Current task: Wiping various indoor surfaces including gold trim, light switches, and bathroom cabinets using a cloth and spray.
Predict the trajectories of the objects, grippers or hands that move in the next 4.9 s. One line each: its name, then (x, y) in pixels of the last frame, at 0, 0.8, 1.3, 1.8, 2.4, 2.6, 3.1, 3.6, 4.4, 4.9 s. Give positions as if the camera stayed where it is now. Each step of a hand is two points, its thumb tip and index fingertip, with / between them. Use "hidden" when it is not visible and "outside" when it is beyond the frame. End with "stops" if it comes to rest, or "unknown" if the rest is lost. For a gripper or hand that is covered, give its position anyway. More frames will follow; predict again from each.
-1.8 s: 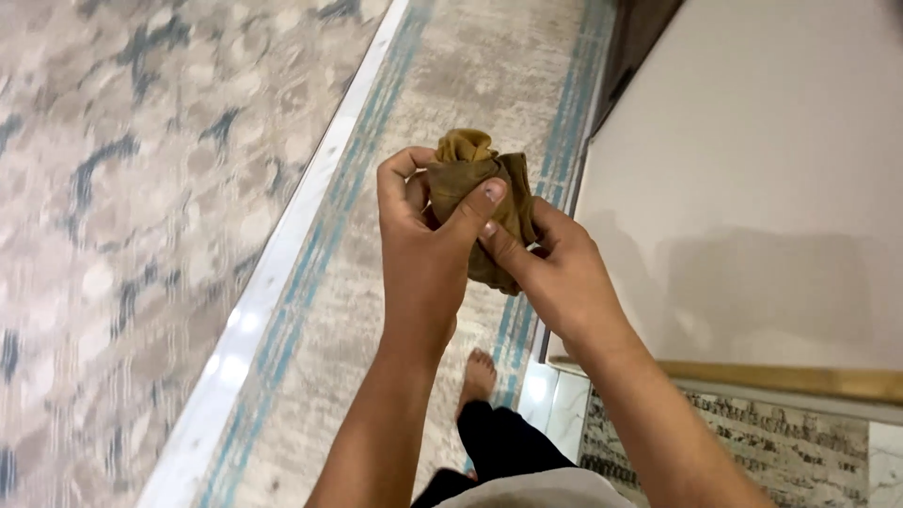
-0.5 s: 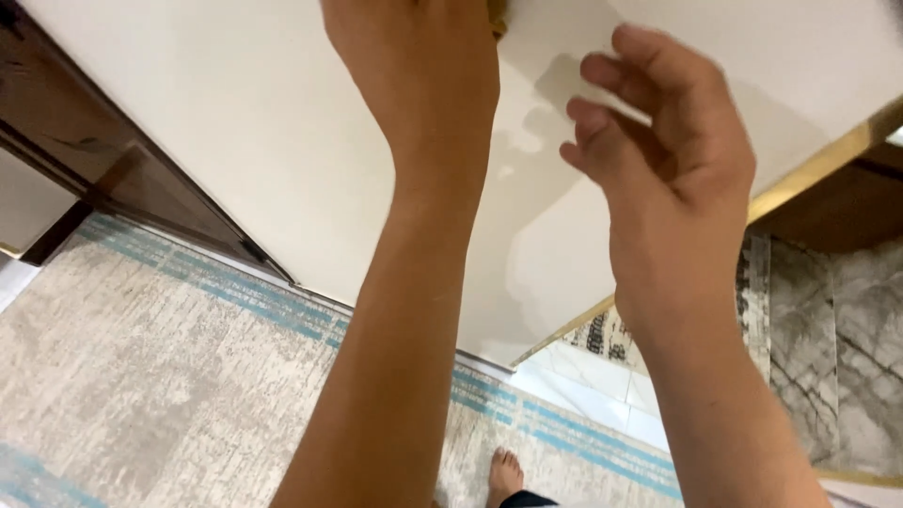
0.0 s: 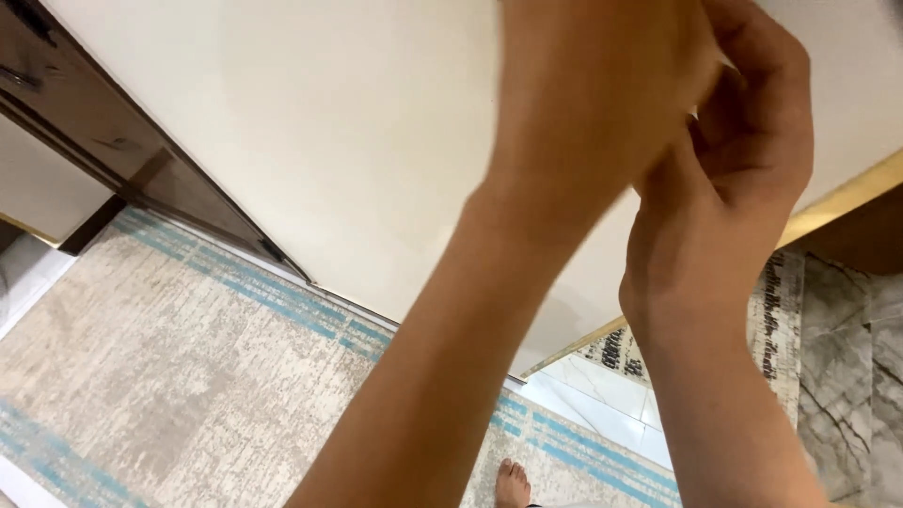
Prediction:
rolled mustard-yellow cloth: hidden (518, 36) outside outside (576, 1) outside outside outside (416, 122) (339, 287)
left hand: outside/(649, 21) outside outside outside outside outside outside outside (403, 117)/(395, 62) (344, 292)/(299, 253)
right hand: (647, 133)/(682, 56) (646, 144)/(682, 53) (693, 163)/(738, 77) (659, 183)/(672, 111) (668, 170)/(671, 107) (681, 153)/(690, 87) (620, 103)/(641, 37) (563, 55)/outside (464, 150)/(499, 105) (345, 284)/(352, 258)

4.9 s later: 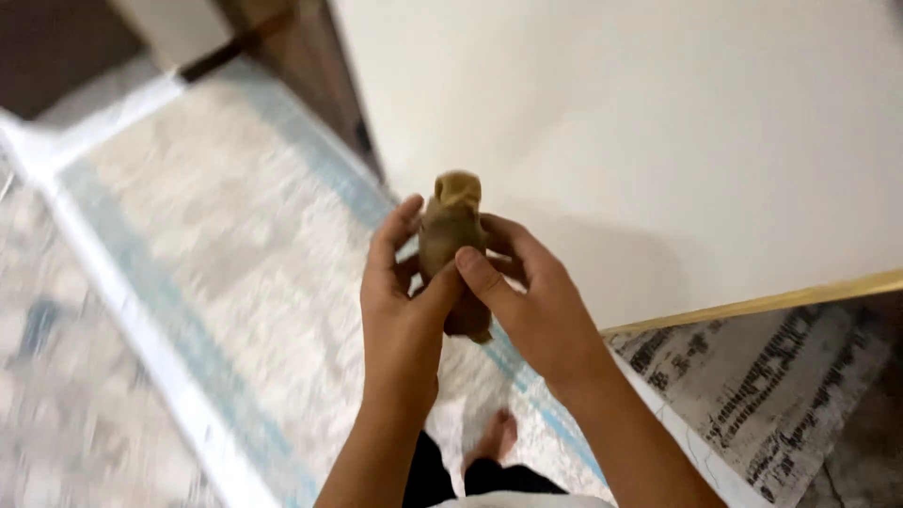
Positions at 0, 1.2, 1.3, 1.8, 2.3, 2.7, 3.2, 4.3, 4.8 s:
rolled mustard-yellow cloth: (456, 254) (10, 328) outside outside outside outside outside outside outside
left hand: (463, 262)/(424, 206) outside outside outside outside outside outside outside outside
right hand: (469, 254)/(472, 226) outside/(4, 309) outside outside outside outside outside outside outside

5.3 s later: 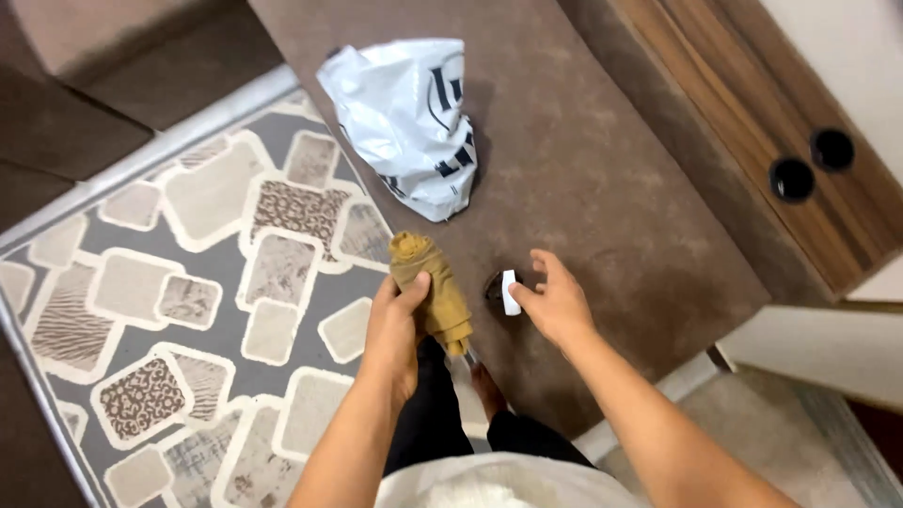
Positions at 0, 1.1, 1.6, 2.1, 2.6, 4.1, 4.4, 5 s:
rolled mustard-yellow cloth: (433, 292) (442, 278) (450, 296) (514, 367) (739, 457) (784, 351) (844, 350) (842, 311)
dark spray bottle with white nozzle: (505, 292) (504, 324) (521, 333) (590, 417) outside outside outside outside
left hand: (425, 273)/(429, 261) (441, 250)/(455, 252) (444, 255)/(479, 276) (515, 309)/(563, 327) (818, 388)/(811, 431) (851, 293)/(856, 341) (896, 282)/(896, 337) (862, 220)/outside
right hand: (514, 288)/(536, 253) (506, 313)/(519, 307) (488, 359)/(523, 291) (533, 470)/(619, 349) outside/(884, 479) outside/(797, 483) (849, 489)/(804, 469) (819, 499)/outside

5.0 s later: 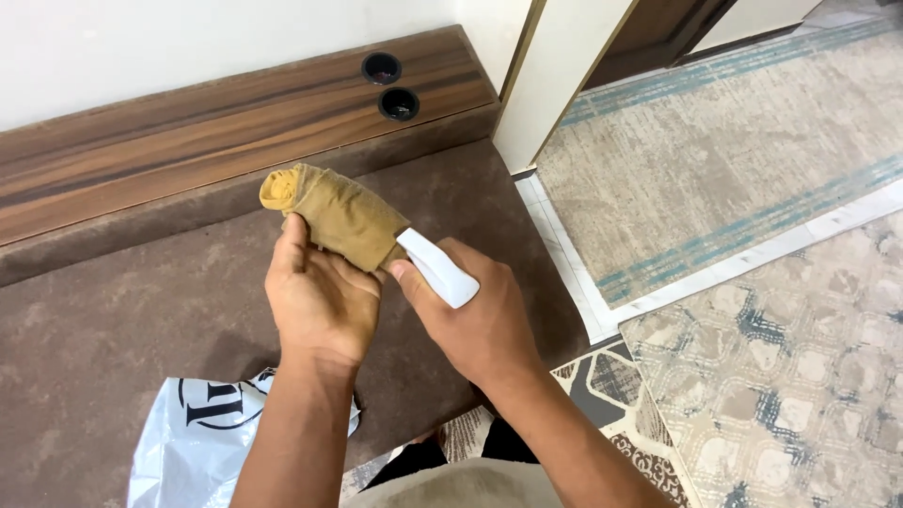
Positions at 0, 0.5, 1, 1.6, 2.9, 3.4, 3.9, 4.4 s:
rolled mustard-yellow cloth: (339, 216) (328, 208) (351, 213) (334, 213) (356, 238) (354, 220) (334, 185) (332, 202)
dark spray bottle with white nozzle: (443, 274) (424, 278) (423, 275) (462, 304) (449, 221) (397, 164) (352, 139) (353, 172)
left hand: (289, 217)/(326, 184) (282, 211)/(315, 180) (321, 214)/(320, 190) (298, 212)/(303, 196) (339, 216)/(323, 201) (341, 190)/(334, 196) (321, 161)/(316, 172) (317, 180)/(308, 196)
right hand: (394, 269)/(417, 277) (382, 273)/(399, 271) (372, 273)/(395, 271) (405, 252)/(416, 264) (411, 249)/(425, 230) (392, 208)/(408, 195) (363, 186)/(361, 167) (375, 195)/(365, 192)

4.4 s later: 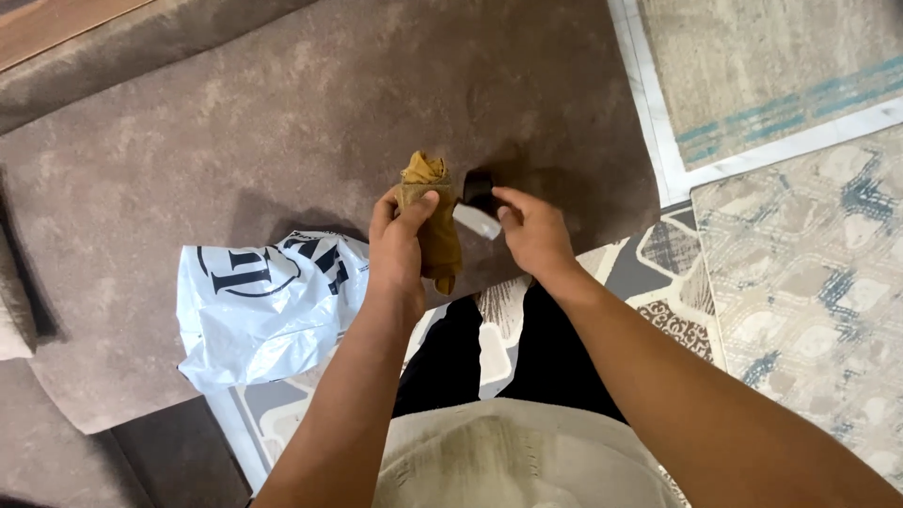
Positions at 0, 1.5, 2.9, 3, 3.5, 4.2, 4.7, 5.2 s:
rolled mustard-yellow cloth: (430, 222) outside outside outside hidden hidden outside hidden
dark spray bottle with white nozzle: (480, 202) outside hidden hidden hidden hidden hidden hidden
left hand: (426, 194)/(414, 184) outside unknown
right hand: (499, 210)/(495, 188) outside unknown

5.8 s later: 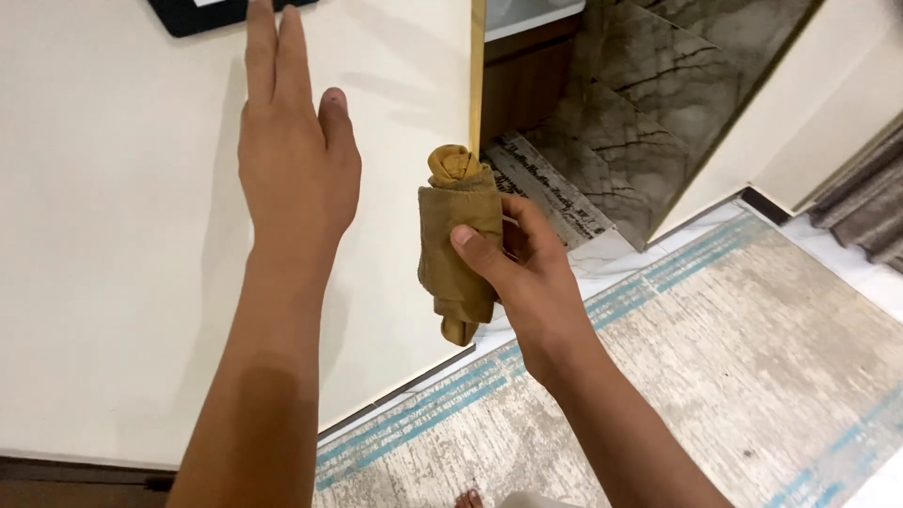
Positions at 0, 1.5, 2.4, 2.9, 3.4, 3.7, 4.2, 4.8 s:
rolled mustard-yellow cloth: (460, 243) (652, 117) (611, 60) (586, 40) (563, 46) (559, 45) (556, 54) (559, 57)
brown vanity cabinet door: (508, 93) (508, 93) (508, 93) (508, 93) (508, 93) (508, 93) (480, 56) (485, 54)
left hand: (327, 104)/(286, 26) (632, 105)/(624, 92) (601, 54)/(592, 50) (577, 39)/(567, 37) (522, 57)/(516, 56) (511, 75)/(503, 65) (507, 83)/(494, 66) (512, 83)/(498, 68)
right hand: (462, 231)/(472, 201) (660, 99)/(649, 96) (617, 50)/(615, 49) (592, 28)/(589, 30) (567, 36)/(568, 41) (562, 37)/(566, 44) (560, 46)/(565, 52) (562, 49)/(568, 55)

